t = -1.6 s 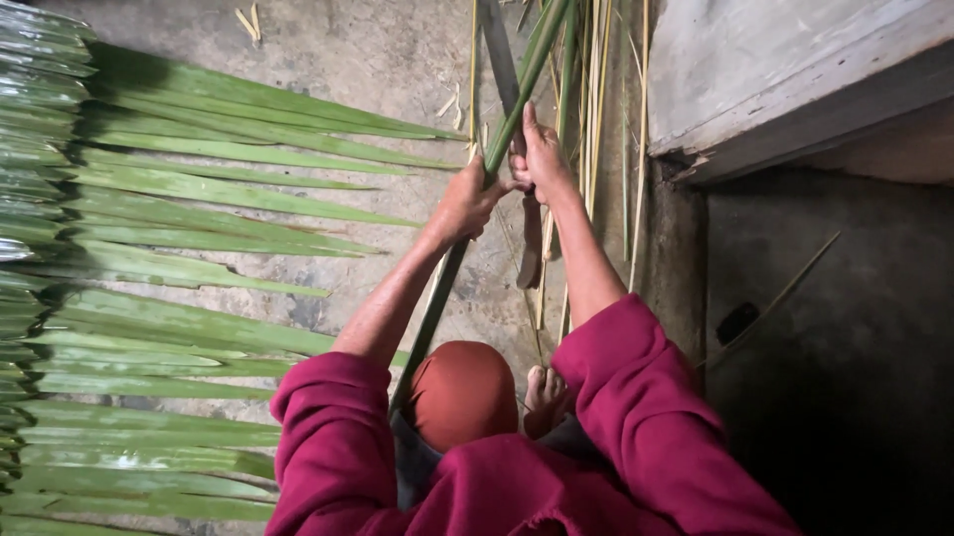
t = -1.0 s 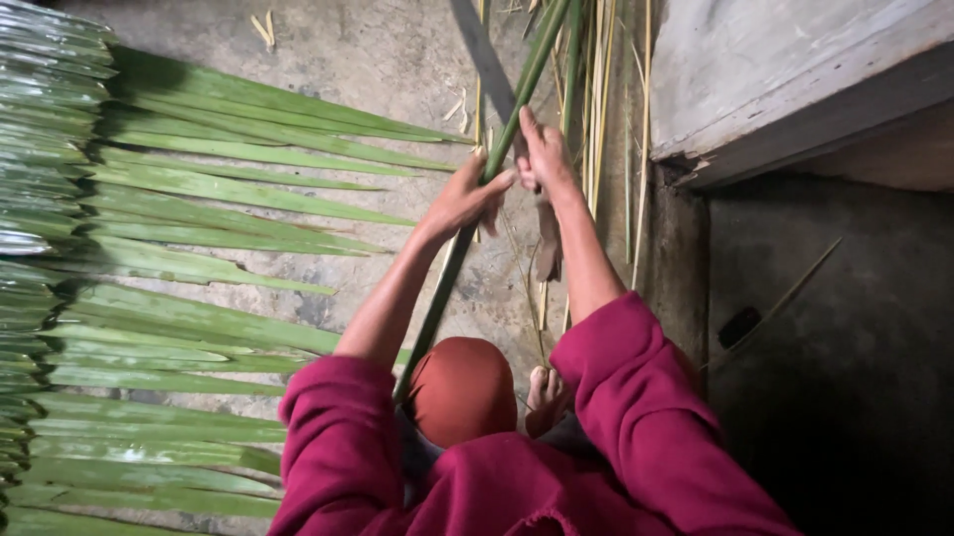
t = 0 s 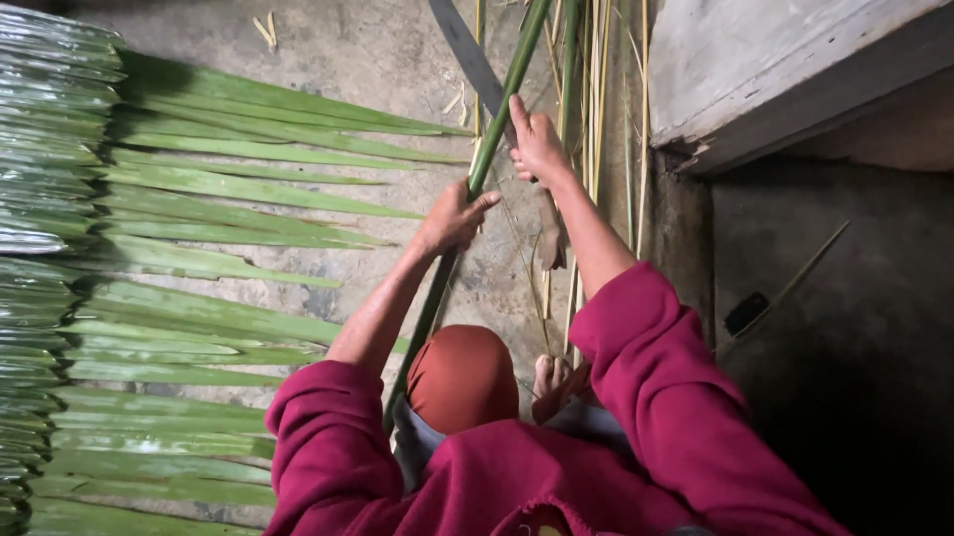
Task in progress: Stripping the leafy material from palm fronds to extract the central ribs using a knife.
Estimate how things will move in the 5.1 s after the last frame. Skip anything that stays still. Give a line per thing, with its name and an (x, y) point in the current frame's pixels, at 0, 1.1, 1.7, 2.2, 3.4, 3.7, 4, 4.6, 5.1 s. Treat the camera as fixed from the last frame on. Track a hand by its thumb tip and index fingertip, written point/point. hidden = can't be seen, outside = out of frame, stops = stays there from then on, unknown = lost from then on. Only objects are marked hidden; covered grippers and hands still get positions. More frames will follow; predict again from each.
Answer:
machete with wooden handle: (504, 116) (506, 111) (492, 124) (484, 134) (496, 123) (497, 127) (477, 137) (472, 147) (469, 155)
long green palm stalk: (475, 182) (462, 219) (468, 205) (464, 202) (465, 225) (468, 224) (460, 214) (459, 206) (462, 204)
left hand: (499, 196)/(481, 203) (476, 237)/(465, 244) (487, 223)/(477, 227) (487, 213)/(474, 216) (481, 242)/(471, 248) (483, 246)/(474, 253) (481, 229)/(468, 240) (485, 212)/(471, 219) (491, 211)/(477, 213)
right hand: (515, 97)/(519, 144) (519, 96)/(512, 136) (505, 125)/(508, 155) (498, 131)/(506, 171) (514, 123)/(516, 158) (513, 119)/(509, 160) (499, 131)/(502, 177) (492, 134)/(489, 188) (486, 148)/(488, 195)

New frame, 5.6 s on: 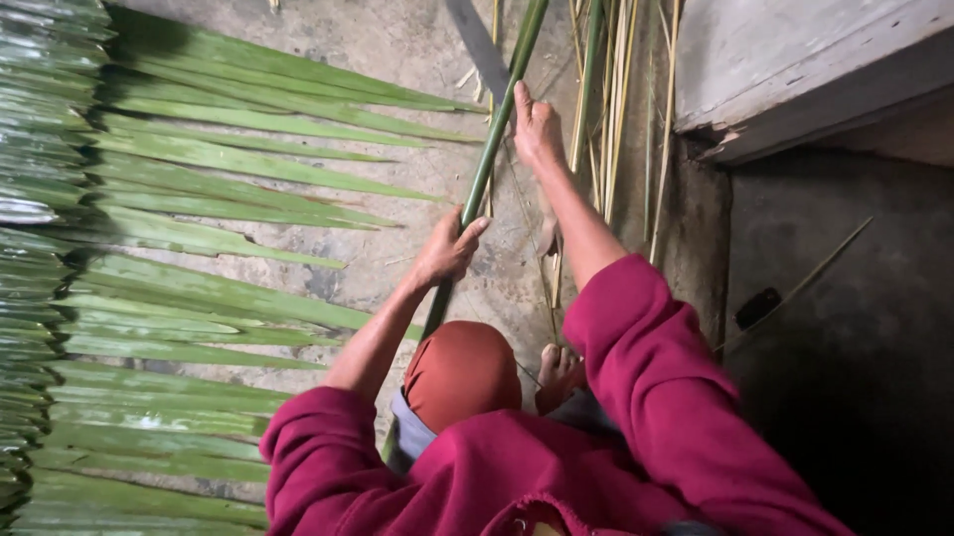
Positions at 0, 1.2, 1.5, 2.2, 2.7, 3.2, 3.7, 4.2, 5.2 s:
machete with wooden handle: (502, 92) (473, 129) (462, 142) (482, 113) (466, 153) (504, 87) (511, 103) (500, 87) (486, 141)
long green palm stalk: (473, 201) (461, 186) (458, 179) (469, 167) (464, 179) (481, 154) (496, 150) (482, 155) (493, 157)
left hand: (483, 222)/(478, 227) (480, 198)/(465, 204) (469, 173)/(458, 177) (487, 87)/(490, 108) (488, 66)/(498, 89) (507, 46)/(510, 68) (526, 21)/(531, 42) (510, 49)/(514, 57) (526, 26)/(527, 55)
right hand: (519, 87)/(522, 134) (491, 121)/(494, 164) (479, 131)/(480, 185) (504, 114)/(493, 158) (487, 173)/(476, 208) (523, 72)/(512, 118) (528, 112)/(511, 151) (524, 75)/(511, 130) (518, 172)/(504, 208)

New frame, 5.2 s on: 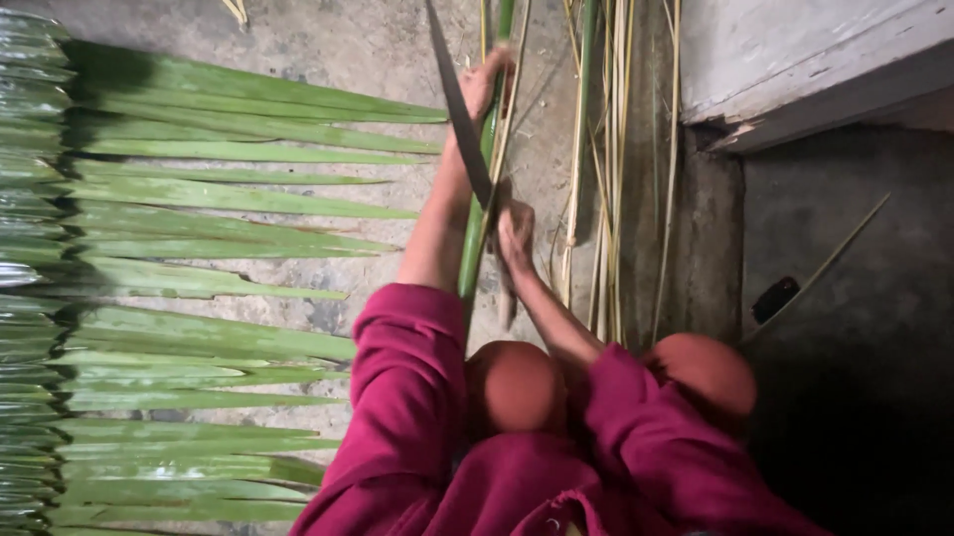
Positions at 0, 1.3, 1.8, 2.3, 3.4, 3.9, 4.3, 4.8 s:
machete with wooden handle: (474, 164) (499, 145) (494, 96) (504, 146) (502, 91) (492, 143) (515, 105) (505, 116)
long green palm stalk: (483, 179) (493, 175) (478, 162) (488, 149) (490, 151) (484, 165) (499, 158) (498, 156)
left hand: (507, 50)/(510, 77) (521, 26)/(524, 48) (507, 54)/(505, 74) (513, 63)/(516, 76) (509, 51)/(513, 76) (505, 45)/(511, 71) (513, 61)/(527, 76) (516, 62)/(521, 88)
right hand: (507, 193)/(497, 227) (518, 176)/(502, 217) (520, 84)/(512, 133) (522, 147)/(504, 190) (525, 83)/(526, 134) (517, 169)/(493, 208) (532, 130)/(530, 152) (527, 120)/(526, 165)

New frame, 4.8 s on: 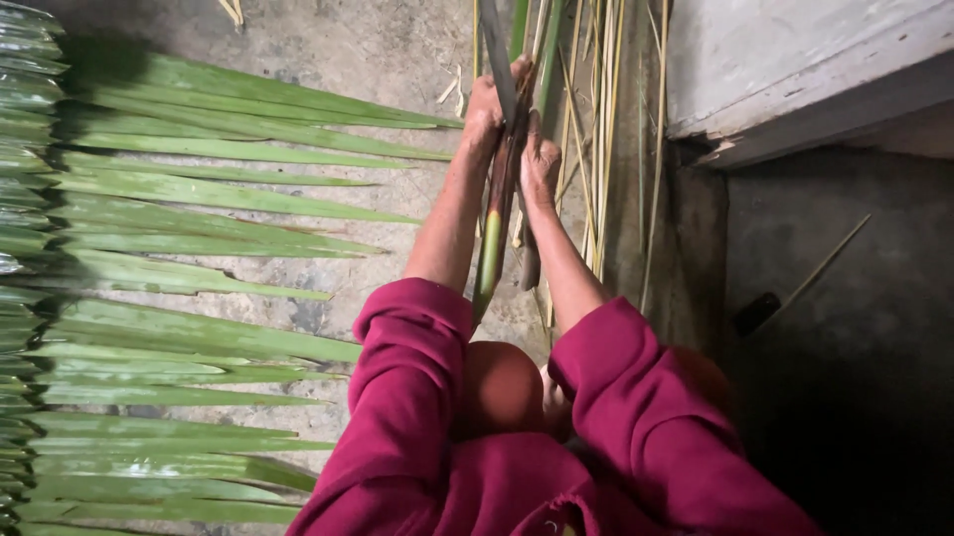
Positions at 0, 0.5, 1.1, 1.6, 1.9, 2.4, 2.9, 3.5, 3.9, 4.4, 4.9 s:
machete with wooden handle: (510, 116) (515, 155) (528, 215) (544, 202) (537, 199) (516, 218) (548, 199) (546, 201) (539, 205) (530, 214) (532, 217)
long green palm stalk: (504, 156) (519, 157) (496, 131) (468, 146) (445, 159) stops
long split strip of palm bark: hidden hidden (552, 65) (541, 112) (537, 111) (535, 108) (517, 133) (518, 147) (519, 145) (525, 146) (521, 167)
reddish-brown sheath piece: hidden hidden hidden (538, 194) (531, 191) (540, 179) (510, 219) (510, 225) (510, 238) (505, 243) (499, 246)
left hand: (524, 62)/(526, 89) (536, 32)/(530, 63) (508, 24)/(493, 52) (483, 109)/(471, 120) (501, 153)/(482, 129) (522, 168)/(517, 160) (517, 181)/(509, 178) (512, 177)/(510, 182) (508, 199)/(506, 200) (510, 210)/(506, 210) (506, 220)/(500, 224)
right hand: (532, 121)/(529, 166) (535, 188)/(542, 183) (507, 244)/(503, 259) (531, 225)/(538, 251) (521, 231)/(527, 244) (500, 223)/(514, 248) (564, 165)/(536, 205) (524, 219)/(538, 208) (525, 230)/(530, 214) (517, 221)/(520, 221) (515, 225)/(522, 225)

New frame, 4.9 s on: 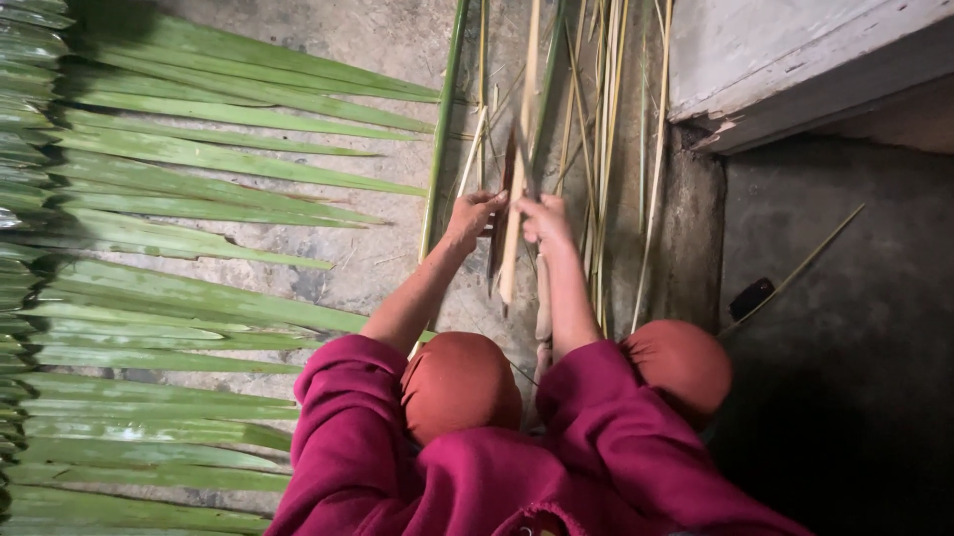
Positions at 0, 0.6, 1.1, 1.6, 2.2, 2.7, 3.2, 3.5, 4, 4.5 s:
machete with wooden handle: (534, 194) (553, 197) (542, 197) (549, 190) (509, 197) (533, 197) (530, 175) (556, 171) (590, 149) (580, 126)
long split strip of palm bark: (523, 141) (537, 150) (524, 160) (527, 149) (485, 143) (467, 154) (490, 153) (431, 209) (415, 256) (450, 214)
reddish-brown sheath piece: (499, 223) (501, 269) (526, 338) (540, 340) hidden hidden hidden (532, 281) stops
thin pale pith strip: hidden hidden hidden hidden hidden hidden hidden (507, 115) (515, 163) (502, 166)
left hand: (507, 197)/(501, 201) (511, 253)/(498, 252) (532, 327)/(526, 318) (519, 339)/(528, 328) (484, 205)/(480, 200) (452, 192)/(468, 201) (464, 233)/(471, 240) (422, 281)/(416, 286) (350, 467)/(339, 463) (454, 247)/(438, 235)
right hand: (516, 202)/(524, 202) (536, 204)/(545, 196) (521, 210)/(536, 202) (521, 207)/(537, 199) (490, 218)/(498, 208) (502, 213)/(526, 206) (506, 178)/(522, 181) (539, 163)/(551, 169) (568, 145)/(583, 146) (556, 123)/(575, 119)

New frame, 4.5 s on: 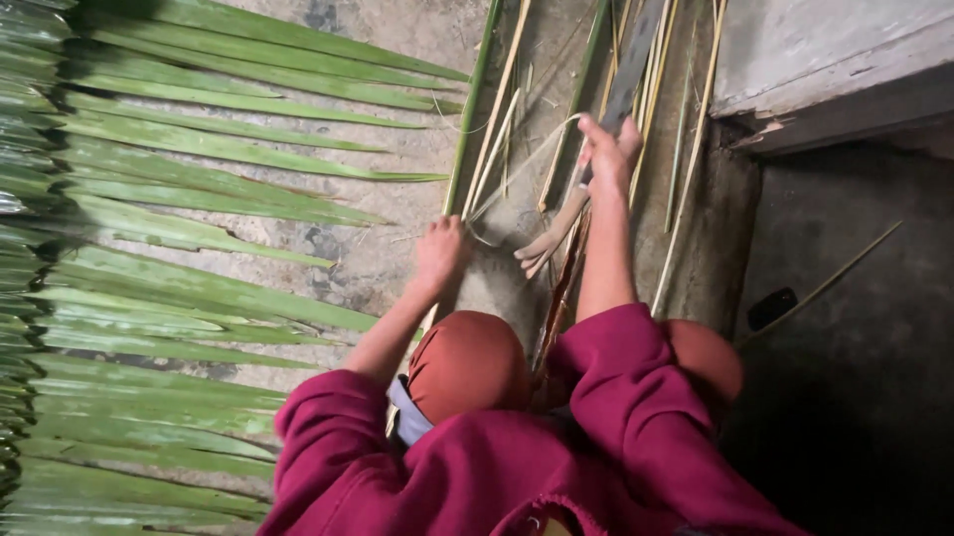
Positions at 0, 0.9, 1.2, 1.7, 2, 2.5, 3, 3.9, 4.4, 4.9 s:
machete with wooden handle: (608, 127) (656, 20) (707, 20) (723, 19) (654, 48) (673, 38) (689, 42) (685, 45) (680, 49) (669, 58)
long split strip of palm bark: (468, 208) (461, 198) (437, 224) (441, 236) (432, 241) (423, 241) (431, 247) (449, 249) (433, 248) (444, 261)
thin pale pith strip: (525, 164) (548, 104) (561, 103) (563, 60) (564, 66) (568, 70) (574, 102) (573, 99) (574, 105) (566, 112)
left hand: (470, 242)/(455, 229) (466, 216)/(454, 221) (433, 253)/(429, 259) (395, 353)/(402, 342) (412, 312)/(408, 320) (400, 318)/(396, 318) (393, 341)/(391, 343) (441, 310)/(432, 312) (401, 317)/(396, 319) (378, 410)/(370, 414)
right hand: (584, 122)/(602, 119) (625, 27)/outside (676, 22)/outside (691, 11)/outside (634, 65)/(670, 43) (652, 58)/(686, 38) (662, 51)/(688, 39) (655, 59)/(675, 53) (652, 59)/(671, 53) (643, 71)/(660, 60)

